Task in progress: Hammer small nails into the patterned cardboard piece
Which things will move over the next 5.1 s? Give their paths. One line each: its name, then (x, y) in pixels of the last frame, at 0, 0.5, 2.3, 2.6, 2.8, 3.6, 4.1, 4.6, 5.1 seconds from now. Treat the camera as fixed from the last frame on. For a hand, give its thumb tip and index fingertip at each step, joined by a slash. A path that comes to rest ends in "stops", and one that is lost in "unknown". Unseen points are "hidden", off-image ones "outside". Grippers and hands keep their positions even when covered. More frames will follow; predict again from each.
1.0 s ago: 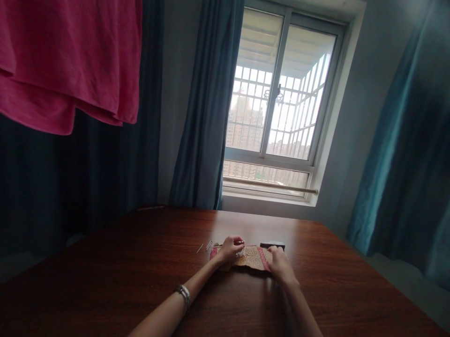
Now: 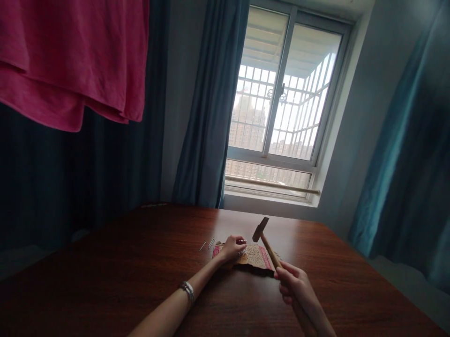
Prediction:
wooden-handled hammer: (277, 265) (268, 262) (267, 263) (267, 263) (268, 262) (265, 263) (271, 260) (289, 271) (289, 274)
right hand: (276, 267)/(272, 263) (267, 263)/(263, 259) (266, 265)/(263, 259) (267, 263)/(264, 258) (267, 262)/(264, 258) (263, 261)/(261, 255) (270, 262)/(268, 254) (290, 279)/(285, 273) (292, 281)/(288, 277)

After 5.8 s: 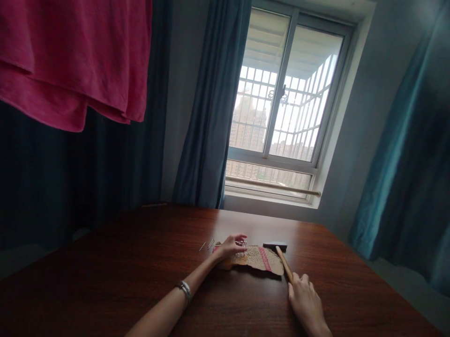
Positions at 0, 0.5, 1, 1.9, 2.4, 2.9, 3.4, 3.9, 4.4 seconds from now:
small silver nail: (202, 246) (202, 246) (203, 245) (254, 240) (249, 242) (247, 244) (247, 246) stops
left hand: (247, 250)/(248, 239) (204, 243)/(203, 240) (206, 242)/(206, 241) (249, 233)/(249, 235) (245, 235)/(246, 233) (246, 243)/(247, 240) (248, 247)/(247, 243) stops
right hand: (294, 284)/(293, 281) (284, 262)/(283, 256) (268, 241)/(265, 239) (257, 238)/(254, 237) (249, 239)/(247, 240) (249, 242)/(245, 243) (248, 246)/(245, 248) (249, 249)/(244, 250) (296, 278)/(293, 271)

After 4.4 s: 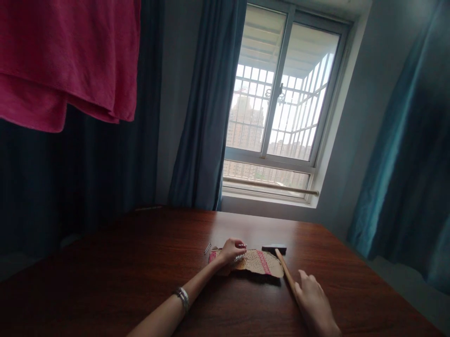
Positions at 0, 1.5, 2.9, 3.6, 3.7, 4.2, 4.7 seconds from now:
wooden-handled hammer: (290, 279) (270, 267) (284, 272) (288, 276) stops
left hand: (247, 250)/(246, 249) (246, 251)/(245, 250) (245, 252)/(244, 252) (245, 252)/(244, 251) (245, 252)/(244, 251) (248, 251)/(246, 239) (206, 244)/(205, 242)
right hand: (297, 283)/(294, 275) (283, 285)/(276, 278) (286, 289)/(287, 278) (295, 293)/(290, 282) (297, 295)/(291, 282) (297, 297)/(291, 285) (270, 248)/(266, 246)

